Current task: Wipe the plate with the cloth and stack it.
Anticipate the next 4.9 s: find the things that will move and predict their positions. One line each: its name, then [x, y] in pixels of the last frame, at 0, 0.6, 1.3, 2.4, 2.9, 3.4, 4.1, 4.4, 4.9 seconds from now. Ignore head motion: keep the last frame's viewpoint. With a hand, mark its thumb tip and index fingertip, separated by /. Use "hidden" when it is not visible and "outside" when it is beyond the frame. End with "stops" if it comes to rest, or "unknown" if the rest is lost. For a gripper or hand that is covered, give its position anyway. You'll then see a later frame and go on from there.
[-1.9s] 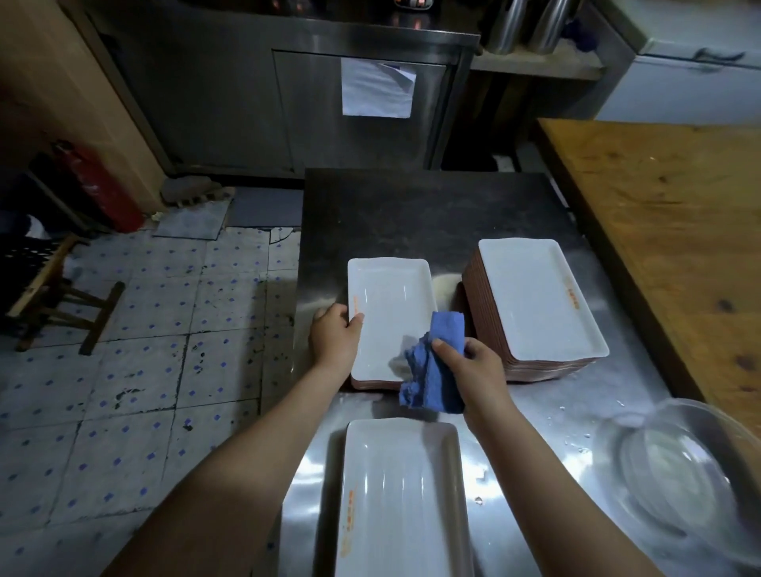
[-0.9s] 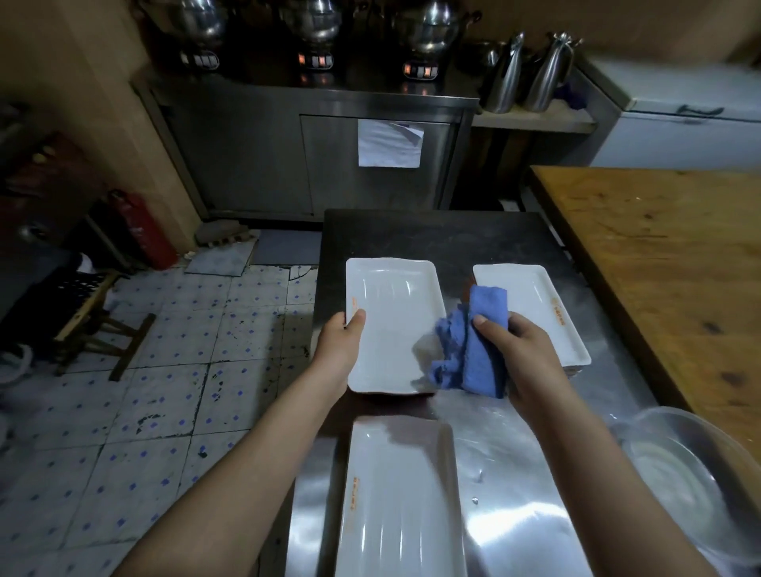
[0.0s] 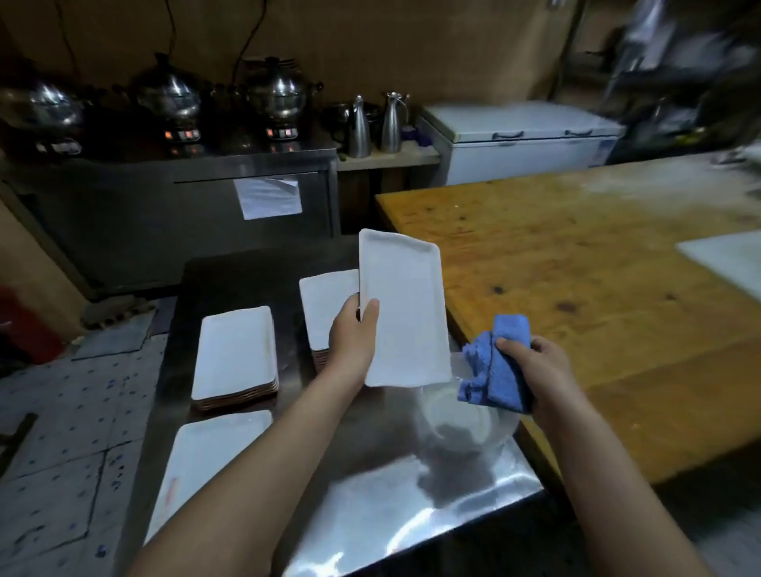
blue cloth: [497, 366] [515, 374] [420, 339] [101, 363] [103, 352] [148, 386] [124, 356] [101, 411] [103, 420]
white rectangular plate: [404, 309] [444, 302] [377, 335] [132, 407] [128, 396] [90, 382] [131, 398] [108, 391] [99, 385]
left hand: [370, 298]/[377, 295] [416, 295]/[414, 283] [351, 326]/[357, 325] [61, 378]/[92, 376] [68, 369]/[99, 364] [36, 365]/[64, 366] [67, 374]/[96, 372] [39, 375]/[69, 372] [31, 372]/[59, 376]
right hand: [493, 340]/[498, 347] [514, 349]/[515, 353] [420, 315]/[417, 317] [96, 347]/[91, 308] [94, 339]/[85, 297] [140, 373]/[159, 330] [112, 353]/[120, 308] [89, 402]/[97, 355] [91, 438]/[108, 385]

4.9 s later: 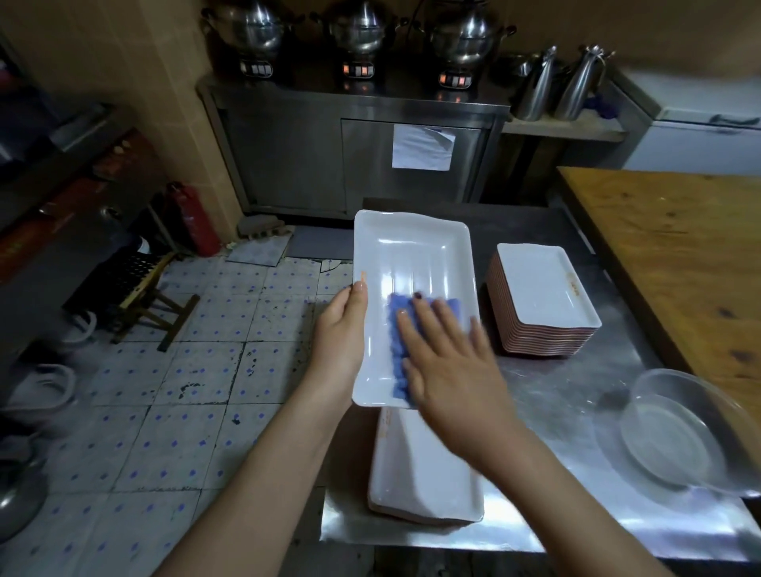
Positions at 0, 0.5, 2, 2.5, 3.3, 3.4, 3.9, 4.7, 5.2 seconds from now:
blue cloth: [407, 339] [414, 346] [423, 349] [443, 350] [481, 383] [481, 384] [466, 393] [469, 328] [483, 328]
white rectangular plate: [414, 307] [394, 314] [403, 329] [410, 352] [423, 424] [423, 424] [428, 438] [424, 460] [424, 460]
left hand: [360, 278]/[386, 289] [343, 274]/[368, 291] [355, 296]/[379, 308] [365, 320]/[384, 328] [391, 394]/[400, 409] [389, 396]/[392, 424] [390, 406]/[388, 407] [401, 301]/[388, 300] [390, 294]/[390, 303]
right hand: [409, 354]/[402, 307] [413, 353]/[422, 301] [423, 332]/[446, 314] [453, 325]/[460, 324] [484, 360]/[482, 358] [484, 361]/[481, 359] [459, 370]/[460, 377] [462, 309]/[463, 313] [476, 311]/[478, 314]

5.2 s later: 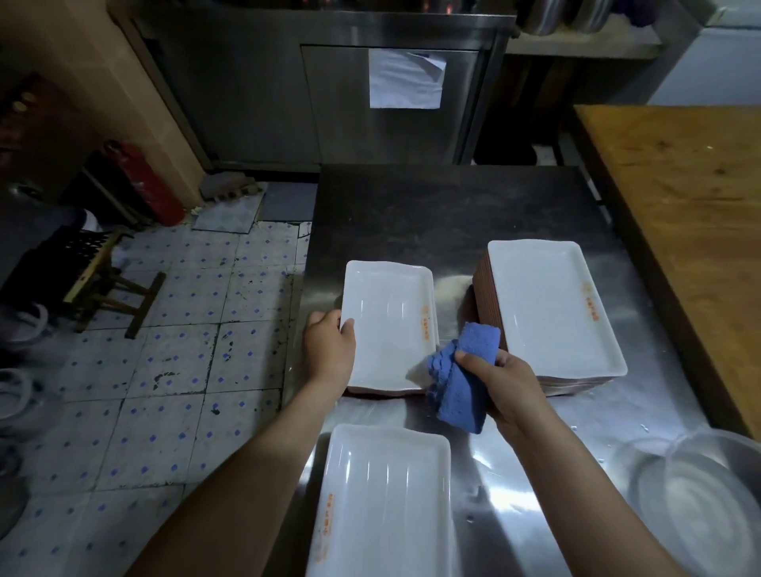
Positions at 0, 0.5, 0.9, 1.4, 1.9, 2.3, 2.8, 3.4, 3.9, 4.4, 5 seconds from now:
blue cloth: [463, 377] [472, 391] [475, 385] [341, 474] [262, 546] [307, 416] [353, 468] [293, 461] [369, 419] [350, 483] [292, 464]
white rectangular plate: [388, 325] [339, 397] hidden hidden hidden hidden hidden hidden hidden hidden hidden
left hand: [343, 319]/[343, 330] [340, 303]/[339, 305] [329, 306]/[326, 307] [291, 380]/[337, 383] [233, 424]/[311, 445] [265, 441]/[317, 436] [232, 422]/[273, 446] [255, 422]/[309, 437] [244, 424]/[285, 441] [218, 416]/[264, 404] [258, 445]/[296, 461]
right hand: [453, 353]/[457, 356] [465, 364]/[467, 370] [466, 352]/[463, 354] [318, 448]/[339, 401] [251, 533]/[241, 438] [306, 402]/[297, 327] [364, 462]/[371, 375] [278, 476]/[278, 383] [375, 427]/[392, 349] [359, 493]/[347, 415] [280, 478]/[281, 393]

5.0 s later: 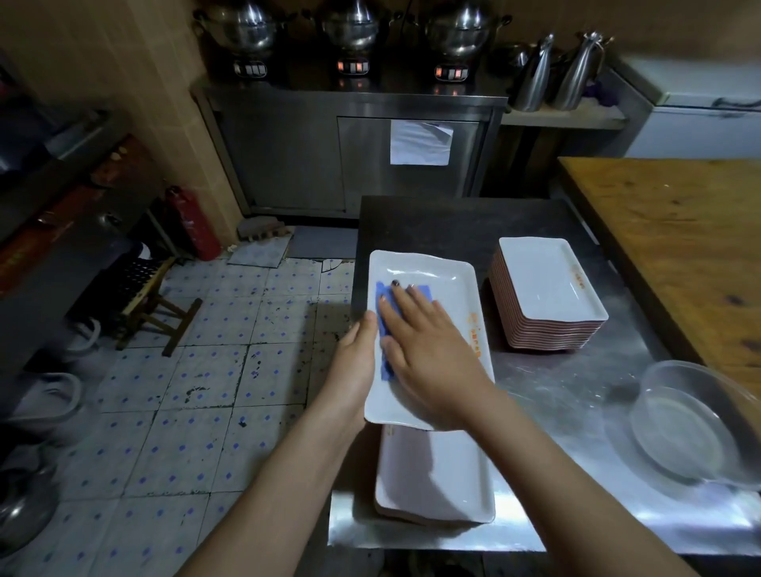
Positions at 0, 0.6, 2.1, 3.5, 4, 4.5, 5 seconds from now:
blue cloth: [390, 325] [410, 290] [403, 338] [424, 364] [440, 373] [460, 366] [505, 385]
white rectangular plate: [427, 340] [447, 353] [408, 322] [410, 342] [412, 345] [419, 368] [425, 420]
left hand: [374, 305]/[398, 312] [397, 308]/[421, 310] [356, 292]/[380, 305] [363, 311]/[384, 323] [362, 320]/[385, 330] [363, 343]/[382, 343] [380, 387]/[395, 399]
right hand: [385, 329]/[383, 284] [407, 299]/[407, 260] [401, 354]/[414, 302] [435, 357]/[431, 359] [439, 358]/[469, 331] [479, 339]/[483, 341] [515, 352]/[524, 353]

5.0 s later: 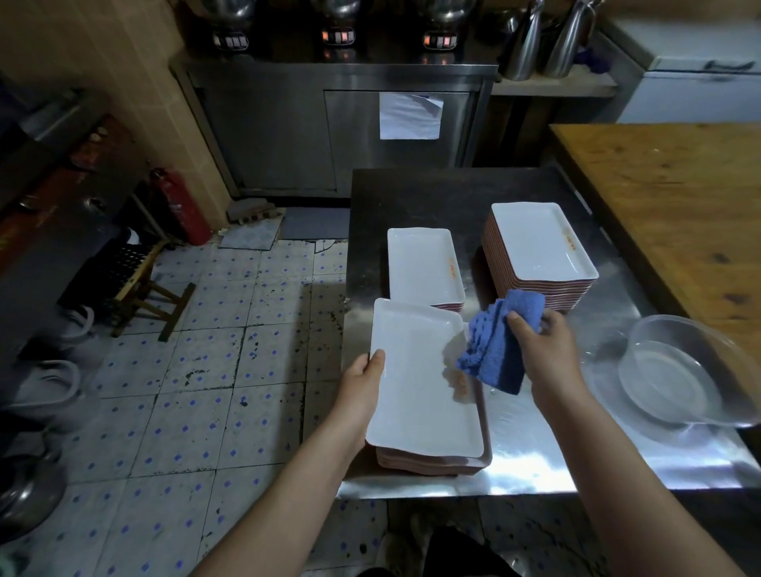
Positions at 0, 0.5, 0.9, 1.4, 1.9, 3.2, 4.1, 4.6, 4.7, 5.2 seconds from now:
blue cloth: [499, 340] [494, 356] [487, 364] [475, 318] [467, 289] [511, 287] [662, 351] outside outside outside
white rectangular plate: [423, 378] [435, 385] [435, 390] [436, 377] stops
white rectangular plate: [424, 267] [424, 267] [424, 267] [424, 267] [424, 267] [424, 240] [555, 273] [707, 254] [726, 250] outside
left hand: [379, 347]/[393, 358] [387, 358]/[384, 386] [391, 370]/[387, 380] [388, 305]/[380, 305] [396, 269]/[381, 272] [388, 230]/[388, 237] [523, 249]/[524, 258] [687, 230]/[686, 236] [710, 227]/[706, 234] outside/[751, 228]
right hand: [509, 308]/[517, 309] [500, 324]/[507, 325] [493, 332]/[501, 331] [473, 292]/[478, 299] [463, 265]/[469, 275] [516, 260]/[513, 268] [676, 315]/[666, 323] outside outside outside

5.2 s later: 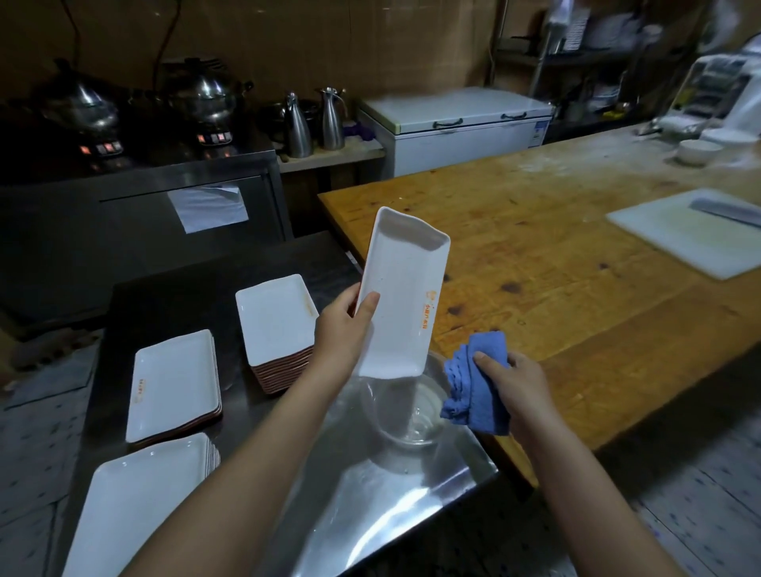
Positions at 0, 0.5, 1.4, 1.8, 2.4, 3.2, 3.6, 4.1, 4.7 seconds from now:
blue cloth: [476, 383] [469, 384] [152, 404] [13, 492] outside [49, 457] [81, 429] outside [47, 473]
white rectangular plate: [402, 294] [401, 299] [144, 386] outside outside outside outside [13, 454] outside
left hand: [370, 289]/[370, 280] [370, 294]/[370, 286] [108, 389]/[141, 381] outside outside outside outside outside outside
right hand: [473, 351]/[476, 358] [466, 352]/[470, 357] [142, 383]/[137, 380] outside/[18, 383] outside [33, 445]/[62, 389] [70, 413]/[94, 362] outside/[12, 383] [47, 473]/[72, 421]

